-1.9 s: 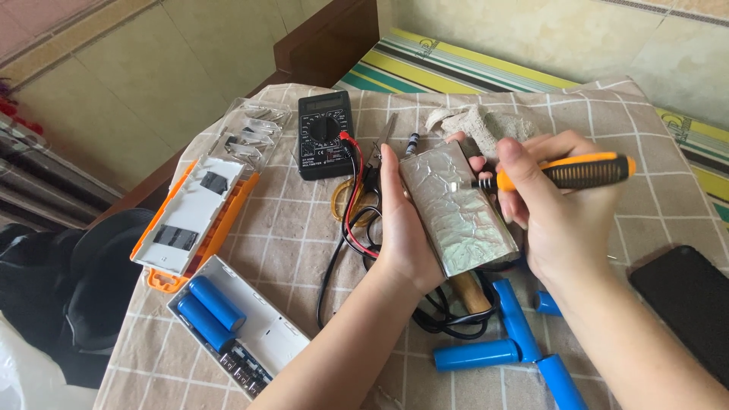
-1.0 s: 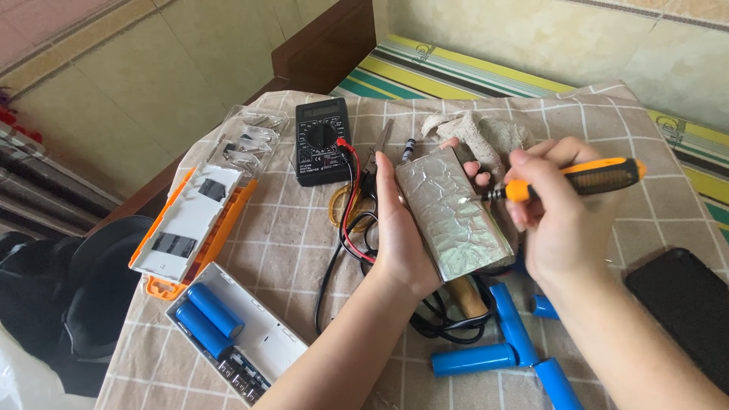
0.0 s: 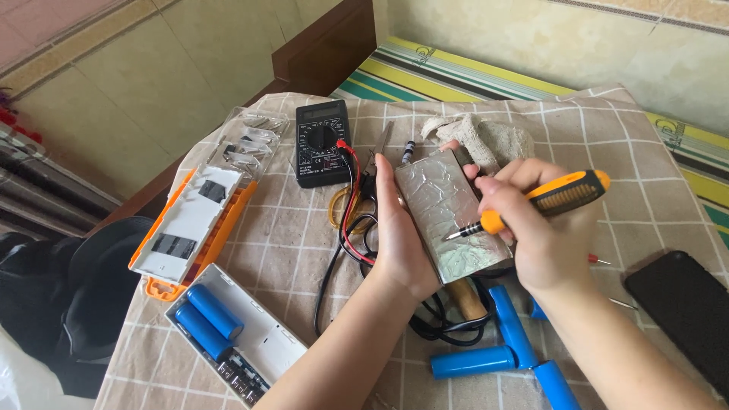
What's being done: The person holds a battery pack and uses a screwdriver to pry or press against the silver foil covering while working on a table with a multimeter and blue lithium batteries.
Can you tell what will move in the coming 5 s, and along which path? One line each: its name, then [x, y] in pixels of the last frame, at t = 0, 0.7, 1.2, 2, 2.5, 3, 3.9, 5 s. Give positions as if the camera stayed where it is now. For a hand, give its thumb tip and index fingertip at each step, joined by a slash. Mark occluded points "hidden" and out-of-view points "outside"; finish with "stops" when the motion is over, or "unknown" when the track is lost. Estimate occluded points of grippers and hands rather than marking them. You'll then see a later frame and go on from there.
orange and black screwdriver: [536, 202] [538, 201] [541, 194] [530, 201] [533, 199] [542, 192] [544, 192] [547, 184]
left hand: [379, 155]/[453, 148] [379, 154]/[454, 150] [378, 153]/[452, 150] [378, 155]/[451, 151] [383, 153]/[454, 150] [388, 152]/[462, 148] [377, 154]/[468, 143] [389, 153]/[471, 143]
right hand: [487, 181]/[494, 216] [485, 181]/[497, 213] [497, 170]/[508, 197] [482, 178]/[490, 209] [486, 179]/[499, 203] [500, 169]/[513, 191] [503, 169]/[520, 182] [514, 156]/[536, 178]

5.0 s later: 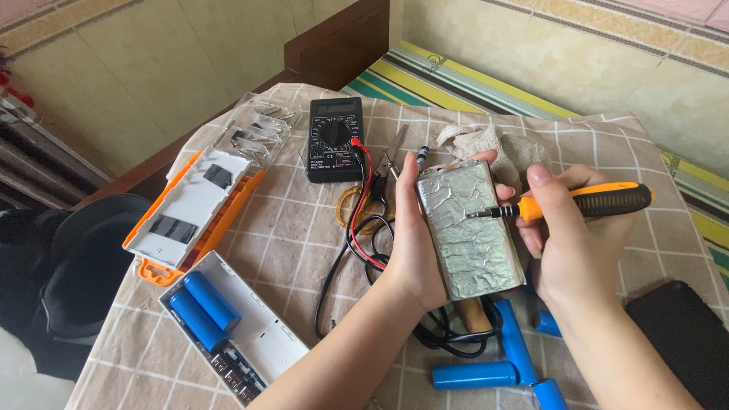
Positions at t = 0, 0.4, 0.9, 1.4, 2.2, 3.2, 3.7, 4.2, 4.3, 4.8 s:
orange and black screwdriver: [567, 203] [569, 205] [573, 217] [571, 200] [572, 205] [573, 208] [580, 226] [581, 219] stops
right hand: [537, 172]/[556, 196] [533, 179]/[547, 202] [531, 185]/[547, 216] [537, 175]/[555, 200] [531, 178]/[548, 201] [533, 179]/[546, 208] [532, 188]/[555, 228] [541, 184]/[553, 217] [551, 184]/[562, 214] [544, 185]/[562, 218]

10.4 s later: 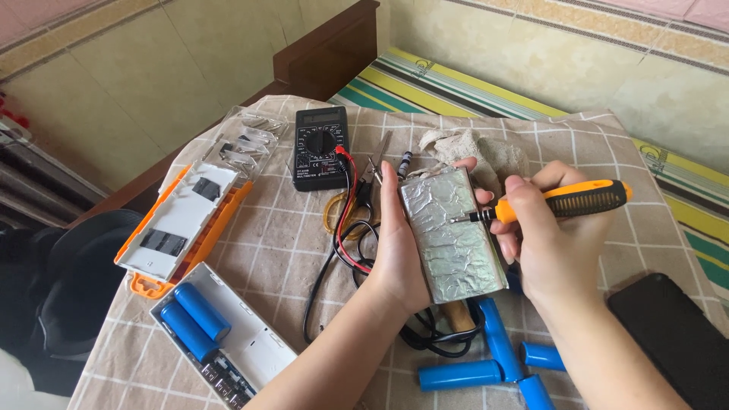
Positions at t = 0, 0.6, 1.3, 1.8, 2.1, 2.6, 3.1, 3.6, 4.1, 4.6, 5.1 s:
right hand: [513, 178]/[530, 207] [513, 180]/[528, 208] [527, 177]/[543, 204] [504, 179]/[519, 208] [507, 178]/[524, 207] [514, 177]/[527, 207] [519, 175]/[533, 201] [517, 173]/[531, 198] [500, 177]/[509, 196] [503, 171]/[517, 201] [509, 173]/[521, 201]

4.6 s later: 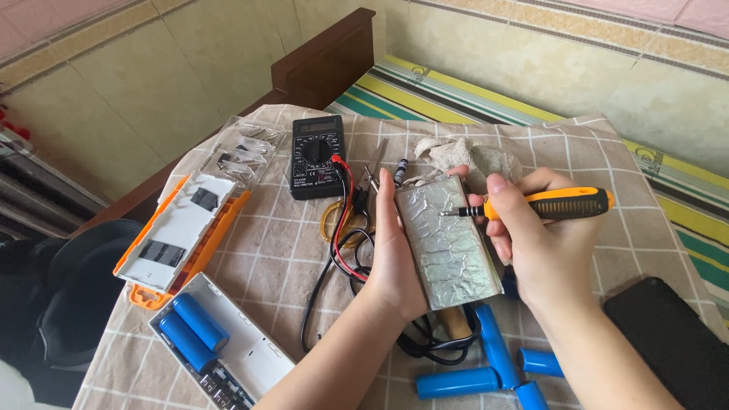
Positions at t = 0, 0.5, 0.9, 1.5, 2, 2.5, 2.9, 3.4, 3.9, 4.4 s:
right hand: [495, 179]/[509, 208] [501, 181]/[513, 208] [493, 190]/[507, 206] [481, 189]/[495, 205] [486, 182]/[502, 210] [491, 182]/[504, 209] stops

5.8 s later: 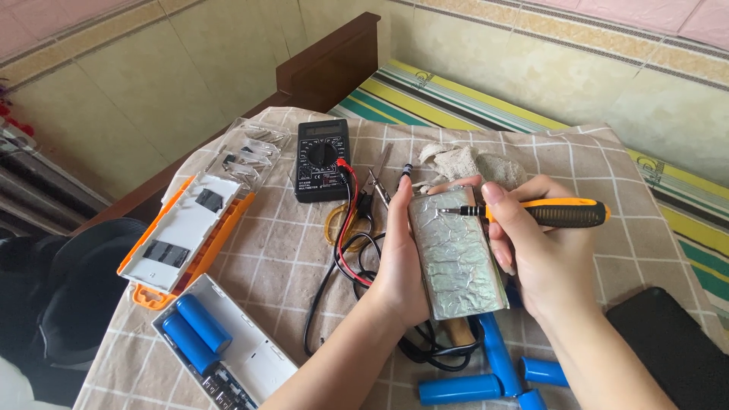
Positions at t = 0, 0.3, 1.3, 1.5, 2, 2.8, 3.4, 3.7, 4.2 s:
orange and black screwdriver: [533, 212] [539, 213] [561, 211] [567, 208] [554, 211] [562, 181] [563, 190] [568, 187] [577, 185]
left hand: [408, 178]/[479, 181] [403, 176]/[477, 180] [400, 176]/[477, 180] [400, 176]/[476, 179] [400, 177]/[479, 182] [414, 179]/[484, 181] [413, 177]/[486, 183] [417, 178]/[493, 185] [415, 178]/[495, 189]
right hand: [492, 191]/[507, 216] [501, 187]/[514, 212] [524, 181]/[537, 212] [533, 177]/[552, 209] [518, 181]/[535, 215] [513, 181]/[513, 179] [499, 191]/[506, 188] [504, 187]/[507, 185] [511, 183]/[517, 185]

